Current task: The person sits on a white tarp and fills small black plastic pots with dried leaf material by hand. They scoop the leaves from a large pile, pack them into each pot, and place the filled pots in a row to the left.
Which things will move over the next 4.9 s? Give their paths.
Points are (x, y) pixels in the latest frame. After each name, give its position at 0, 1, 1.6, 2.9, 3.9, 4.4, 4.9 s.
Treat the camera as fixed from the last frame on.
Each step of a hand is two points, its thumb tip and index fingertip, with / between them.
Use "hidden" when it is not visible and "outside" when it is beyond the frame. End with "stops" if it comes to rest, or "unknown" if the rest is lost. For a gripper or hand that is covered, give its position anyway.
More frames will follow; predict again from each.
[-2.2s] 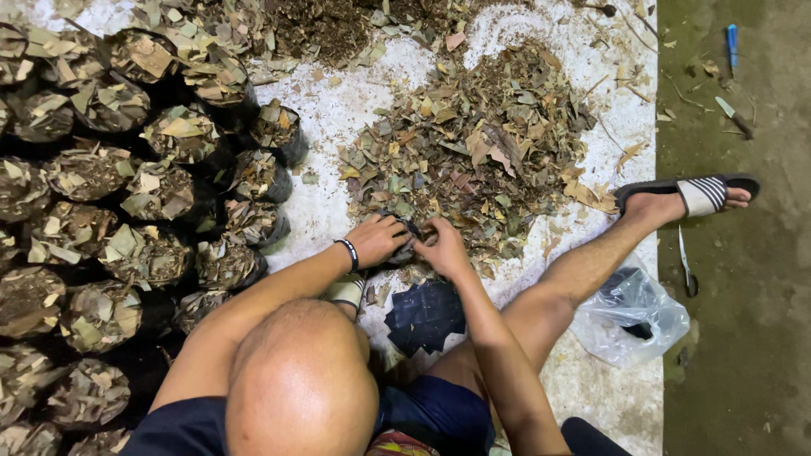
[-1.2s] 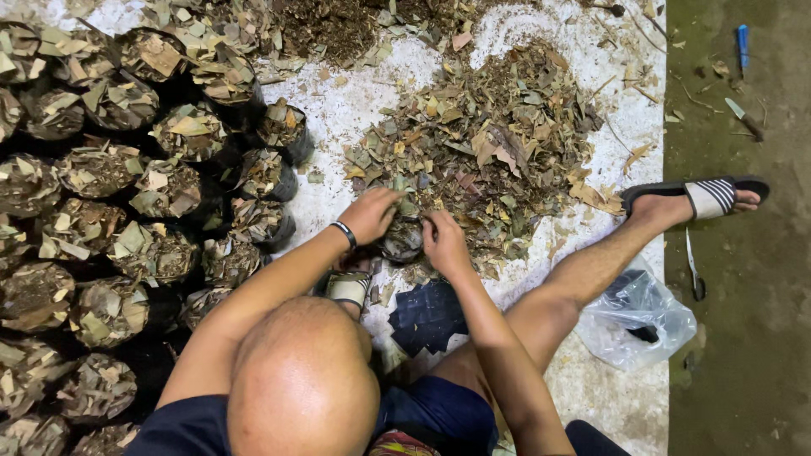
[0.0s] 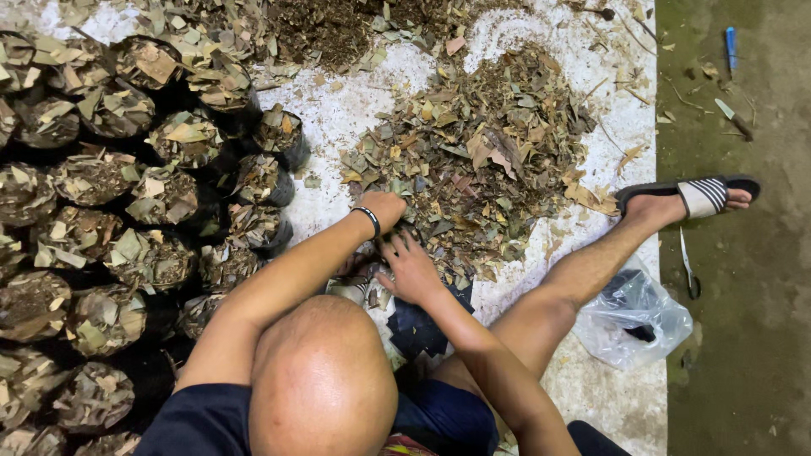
left hand: (391, 216)/(392, 214) (378, 236)/(370, 236) (380, 235)/(370, 234) (377, 229)/(376, 227) (371, 210)/(366, 216) (383, 235)/(372, 228) (379, 233)/(378, 231)
right hand: (377, 275)/(385, 240) (382, 283)/(383, 251) (388, 270)/(388, 248) (380, 265)/(389, 223) (383, 267)/(377, 226) (395, 280)/(387, 240) (385, 283)/(384, 244)

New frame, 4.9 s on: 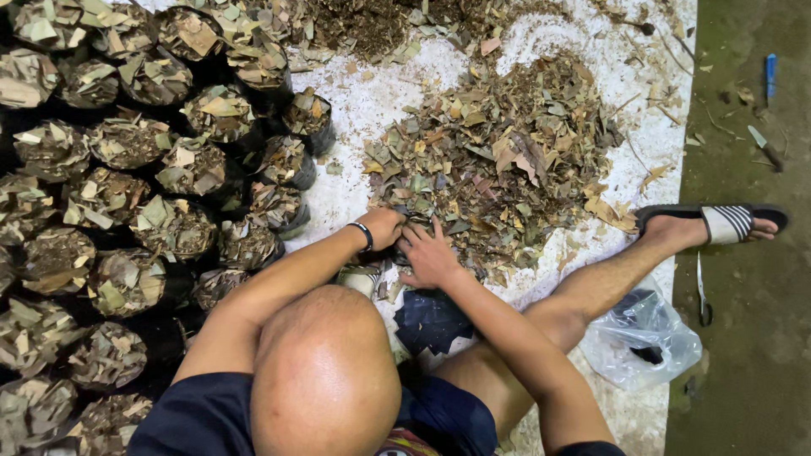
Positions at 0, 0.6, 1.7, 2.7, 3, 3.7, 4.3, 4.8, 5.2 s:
left hand: (400, 229)/(399, 227) (406, 223)/(397, 217) (406, 216)/(396, 210) (403, 239)/(391, 241) (397, 217)/(396, 210) (411, 222)/(415, 210) (411, 221)/(424, 214) (409, 223)/(421, 214) (403, 216)/(411, 213)
right hand: (402, 280)/(405, 240) (414, 247)/(423, 216) (395, 259)/(406, 227) (480, 218)/(488, 200) (444, 255)/(464, 196) (460, 223)/(467, 212) (404, 267)/(427, 220) (384, 286)/(412, 240) (387, 271)/(413, 236)

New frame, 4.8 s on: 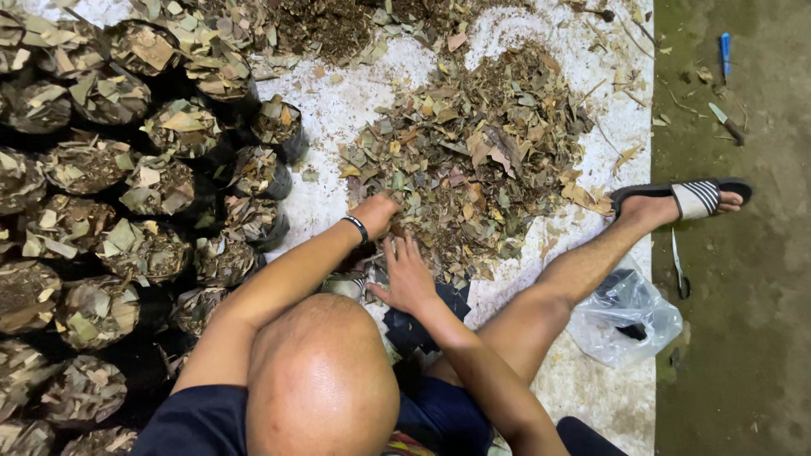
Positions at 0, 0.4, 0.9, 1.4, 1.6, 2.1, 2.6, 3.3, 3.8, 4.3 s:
left hand: (386, 221)/(398, 211) (380, 215)/(388, 211) (362, 237)/(365, 225) (375, 230)/(367, 223) (370, 228)/(370, 223) (371, 224)/(369, 223) (384, 217)/(386, 206) (387, 212)/(380, 193) (393, 217)/(387, 197) (383, 229)/(373, 211)
right hand: (366, 286)/(390, 237) (368, 271)/(391, 233) (391, 258)/(389, 234) (386, 262)/(380, 224) (382, 274)/(378, 232) (377, 269)/(378, 236) (414, 256)/(421, 239) (424, 240)/(431, 222) (502, 205)/(511, 192) (411, 238)/(422, 219)

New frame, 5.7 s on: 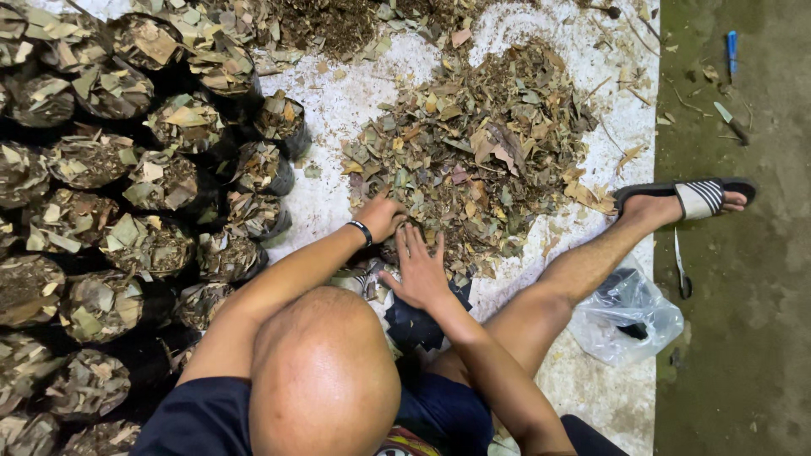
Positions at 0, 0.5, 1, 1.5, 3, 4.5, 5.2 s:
left hand: (403, 218)/(405, 214) (396, 210)/(396, 205) (382, 221)/(384, 215) (385, 224)/(383, 217) (385, 221)/(375, 222) (414, 228)/(418, 226) (370, 232)/(370, 224)
right hand: (379, 272)/(402, 227) (379, 269)/(400, 227) (399, 252)/(400, 221) (395, 260)/(395, 225) (430, 232)/(429, 213) (380, 269)/(411, 236) (403, 254)/(404, 236)

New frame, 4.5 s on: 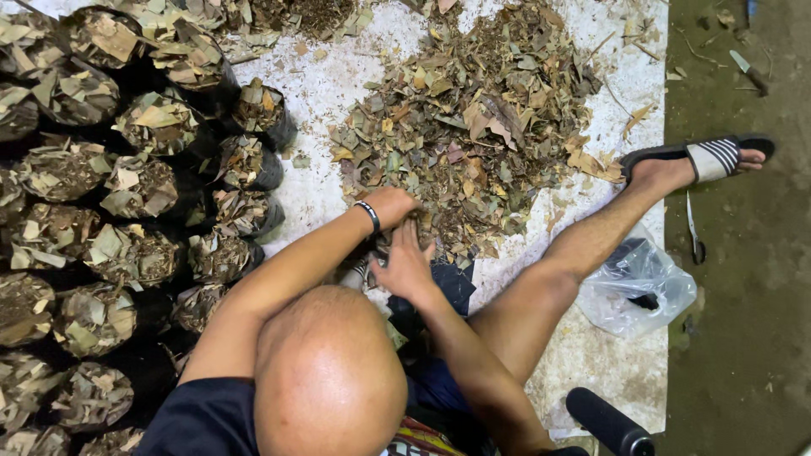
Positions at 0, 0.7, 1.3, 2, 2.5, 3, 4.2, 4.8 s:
small black plastic pot: (397, 233) (384, 228) (383, 230) (377, 230) (229, 75) (233, 82) (235, 69) (228, 76)
left hand: (407, 212)/(412, 210) (363, 219)/(362, 211) (373, 226)/(367, 227) (367, 217)/(362, 217) (219, 95)/(224, 114) (213, 89)/(198, 92) (249, 106)/(277, 78) (283, 99)/(276, 77)
right hand: (372, 258)/(403, 222) (394, 241)/(395, 223) (384, 274)/(379, 238) (389, 242)/(387, 220) (414, 227)/(423, 203) (397, 236)/(403, 213) (395, 244)/(400, 224) (397, 246)/(401, 225)

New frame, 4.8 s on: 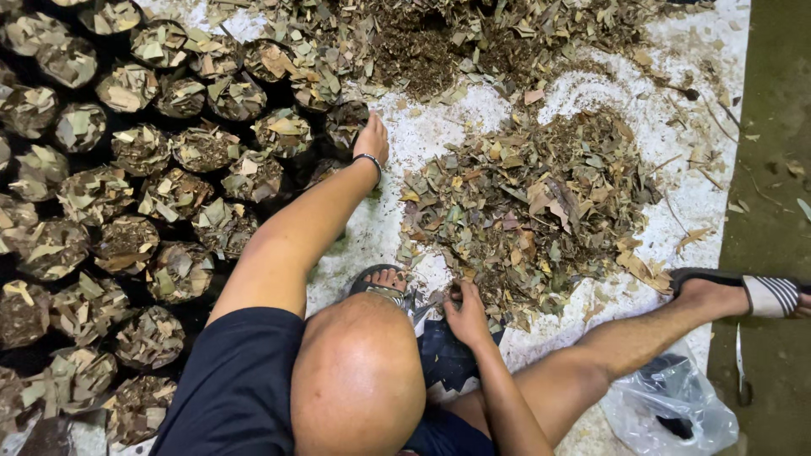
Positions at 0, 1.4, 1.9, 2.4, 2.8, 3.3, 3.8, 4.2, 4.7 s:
small black plastic pot: hidden (470, 289) (495, 281) (474, 300) (474, 295) (501, 291) (478, 290) (480, 284) (479, 272)
left hand: (381, 152)/(380, 134) (460, 288)/(464, 277) (480, 260)/(483, 233) (480, 289)/(473, 280) (475, 284)/(474, 276) (486, 284)/(478, 274) (467, 287)/(474, 279) (470, 278)/(468, 255) (463, 260)/(479, 250)
right hand: (447, 302)/(455, 282) (501, 293)/(508, 280) (519, 291)/(524, 286) (482, 293)/(484, 299) (480, 299)/(478, 299) (501, 295)/(501, 293) (482, 296)/(485, 299) (485, 292)/(503, 285) (488, 288)/(502, 270)

